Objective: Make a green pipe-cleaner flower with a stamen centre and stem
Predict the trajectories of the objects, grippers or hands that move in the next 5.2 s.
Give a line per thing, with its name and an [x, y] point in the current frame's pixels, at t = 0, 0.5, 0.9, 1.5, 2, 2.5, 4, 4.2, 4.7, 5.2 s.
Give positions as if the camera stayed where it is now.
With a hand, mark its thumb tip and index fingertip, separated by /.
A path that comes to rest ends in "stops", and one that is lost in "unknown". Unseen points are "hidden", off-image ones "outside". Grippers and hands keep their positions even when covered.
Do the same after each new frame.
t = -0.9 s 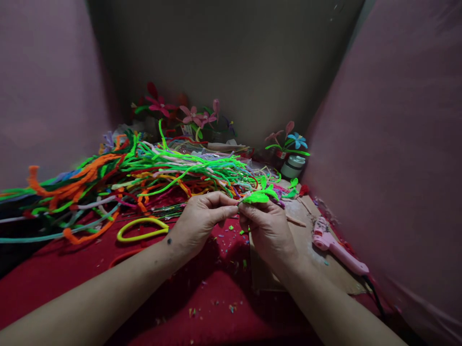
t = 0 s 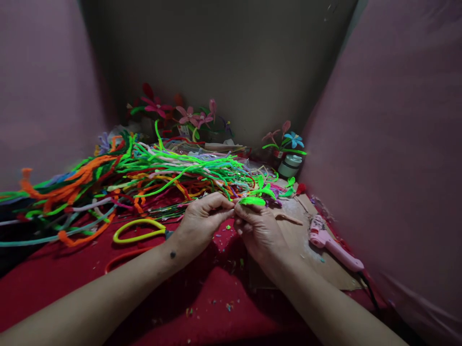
pink hot glue gun: [331, 244] [331, 244] [331, 244] [331, 244] [331, 244] [331, 244] [325, 238] [326, 237] [342, 230] [279, 201]
wire flower stem with stamen and green petal: [244, 203] [245, 203] [250, 200] [243, 196] [219, 182] [236, 200] [232, 199] [231, 199] [229, 196] [211, 177]
green pipe-cleaner petal: [248, 229] [248, 229] [248, 229] [248, 229] [248, 229] [250, 223] [260, 209] [257, 209] [247, 194] [224, 177]
left hand: [237, 211]/[239, 215] [236, 210]/[240, 217] [240, 216]/[242, 214] [237, 205]/[238, 213] [222, 197]/[220, 194] [242, 216]/[240, 217] [242, 211]/[240, 215] [238, 212]/[237, 214] [232, 204]/[232, 207] [216, 185]/[213, 195]
right hand: [236, 207]/[240, 206] [236, 207]/[242, 207] [243, 207]/[251, 204] [246, 213]/[248, 202] [269, 225]/[264, 217] [266, 219]/[256, 215] [333, 248]/[328, 231] [329, 247]/[328, 231] [335, 244]/[311, 235] [277, 219]/[264, 223]

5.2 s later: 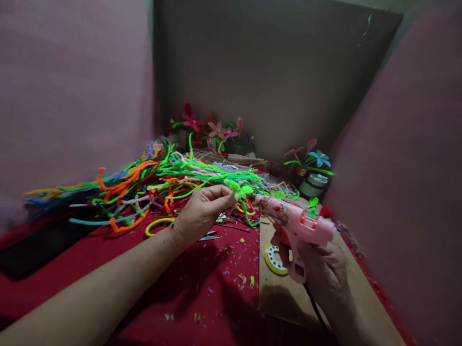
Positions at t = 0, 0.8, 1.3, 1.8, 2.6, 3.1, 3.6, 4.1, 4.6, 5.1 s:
pink hot glue gun: [297, 222] [294, 227] [294, 228] [296, 228] [318, 259] [351, 274] [369, 291] stops
wire flower stem with stamen and green petal: [233, 188] [240, 198] [240, 199] [241, 199] [235, 190] [241, 198] [242, 207] [247, 215] [250, 212] [249, 211]
green pipe-cleaner petal: [245, 191] [248, 198] [248, 199] [249, 199] [248, 194] [255, 203] [268, 214] [275, 219] [283, 214] [279, 214]
left hand: [237, 197]/[233, 206] [240, 205]/[239, 213] [240, 206]/[239, 212] [240, 206]/[240, 212] [241, 201]/[237, 206] [248, 209]/[242, 214] [252, 221]/[250, 225] [254, 225]/[255, 231] [255, 224]/[255, 228] [253, 223]/[250, 235]
right hand: [295, 241]/[280, 242] [291, 243]/[282, 251] [291, 244]/[280, 250] [291, 246]/[281, 242] [329, 284]/[325, 256] [357, 286]/[354, 270] [272, 244]/[265, 236] [259, 230]/[260, 231] [270, 222]/[272, 227] [260, 222]/[264, 224]

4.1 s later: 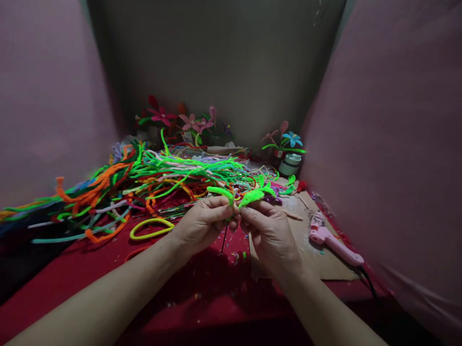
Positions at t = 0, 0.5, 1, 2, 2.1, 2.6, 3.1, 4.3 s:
wire flower stem with stamen and green petal: [228, 199] [230, 196] [231, 196] [234, 203] [234, 201] [235, 204] [235, 206] [243, 198]
left hand: [236, 206]/[238, 212] [237, 205]/[238, 209] [235, 206]/[234, 216] [237, 213]/[237, 217] [237, 213]/[237, 217] [237, 217]/[235, 220] [237, 222]/[234, 223] [234, 221]/[246, 214]
right hand: [240, 209]/[241, 210] [248, 200]/[251, 204] [240, 202]/[245, 204] [239, 210]/[241, 211] [239, 211]/[242, 214] [240, 215]/[237, 211] [239, 217]/[239, 216] [240, 208]/[241, 217]

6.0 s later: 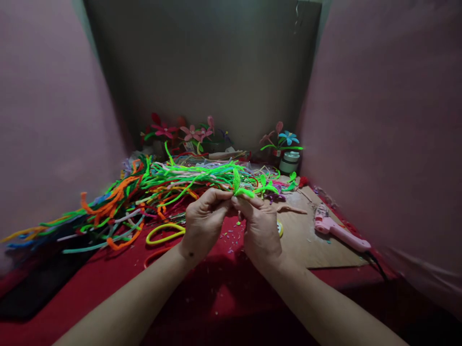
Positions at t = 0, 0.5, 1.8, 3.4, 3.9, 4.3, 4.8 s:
wire flower stem with stamen and green petal: [237, 187] [234, 184] [241, 193] hidden [228, 189] stops
green pipe-cleaner petal: [245, 192] [229, 188] [245, 186] hidden [232, 183] stops
green pipe-cleaner petal: [292, 177] [292, 177] [292, 177] [288, 168] [284, 170] [286, 171] [291, 166]
left hand: [234, 201]/[234, 199] [237, 198]/[233, 197] [244, 203]/[240, 203] unknown
right hand: [234, 198]/[233, 203] [235, 196]/[226, 204] [252, 202]/[244, 206] [288, 169]/[283, 162] [285, 174]/[283, 168] [284, 161]/[282, 163] [288, 160]/[290, 161]

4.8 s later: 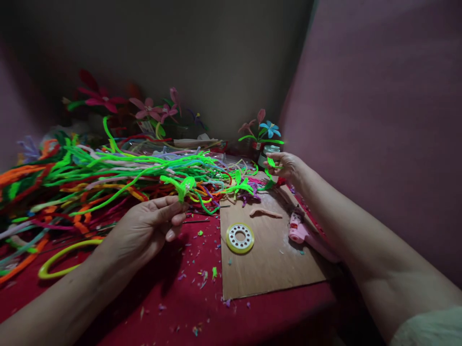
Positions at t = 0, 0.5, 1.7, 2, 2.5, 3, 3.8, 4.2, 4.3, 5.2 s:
wire flower stem with stamen and green petal: [180, 190] [181, 190] [177, 187] [176, 187] [176, 187] [178, 187] [173, 185] [173, 184] [172, 185] [165, 181]
green pipe-cleaner petal: [188, 184] [188, 184] [183, 180] [182, 179] [181, 180] [181, 179] [177, 178] [176, 176] [176, 176] [173, 171]
green pipe-cleaner petal: [271, 163] [269, 174] [265, 151] [248, 170] [239, 177] [245, 173] [234, 157] [242, 166] [239, 169] [209, 207]
left hand: [191, 211]/[181, 207] [185, 206]/[181, 204] [183, 204]/[181, 204] [181, 203]/[181, 202] [180, 203]/[181, 200] [180, 202]/[179, 202] [179, 202]/[177, 201] [176, 199]/[179, 199] [176, 199]/[179, 200] [171, 197]/[168, 198]
right hand: [268, 156]/[270, 157] [266, 173]/[269, 168] [264, 155]/[263, 149] [250, 168]/[251, 167] [245, 174]/[244, 167] [249, 179]/[242, 169] [250, 158]/[249, 154] [232, 168]/[230, 167] [232, 167]/[229, 173] [216, 198]/[219, 201]

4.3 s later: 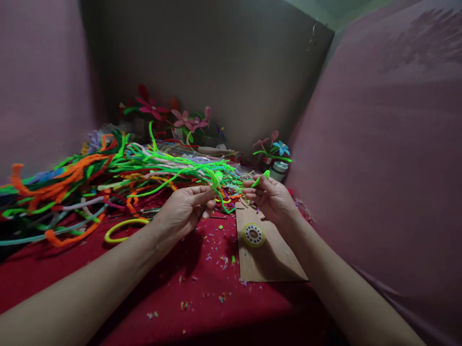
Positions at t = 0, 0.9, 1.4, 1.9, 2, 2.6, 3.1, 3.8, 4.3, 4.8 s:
pink hot glue gun: [306, 237] [306, 237] [306, 237] [303, 233] [306, 238] [321, 238] [290, 203] [259, 197] [260, 199] [260, 201]
wire flower stem with stamen and green petal: [214, 182] [212, 178] [228, 194] [222, 191] [225, 193] [222, 192] [207, 176] [192, 167] [196, 169] [198, 170]
green pipe-cleaner petal: [218, 176] [218, 172] [234, 186] [230, 181] [232, 184] [229, 184] [216, 165] [199, 155] [202, 158] [204, 160]
green pipe-cleaner petal: [263, 177] [240, 202] [236, 205] [239, 203] [241, 205] [237, 203] [228, 186] [214, 175] [215, 178] [213, 180]
left hand: [217, 193]/[217, 194] [214, 191]/[213, 191] [231, 206]/[229, 206] [227, 200]/[227, 199] [229, 201]/[227, 200] [227, 201]/[224, 199] [211, 187]/[211, 186] [197, 177]/[190, 185] [202, 179]/[201, 180] [202, 179]/[199, 182]
right hand: [259, 175]/[255, 179] [245, 196]/[248, 198] [236, 204]/[241, 205] [310, 233]/[306, 227] [315, 241]/[312, 231] [321, 248]/[317, 236] [282, 225]/[272, 221] [252, 212]/[247, 211] [253, 215]/[249, 215] [253, 218]/[249, 216]

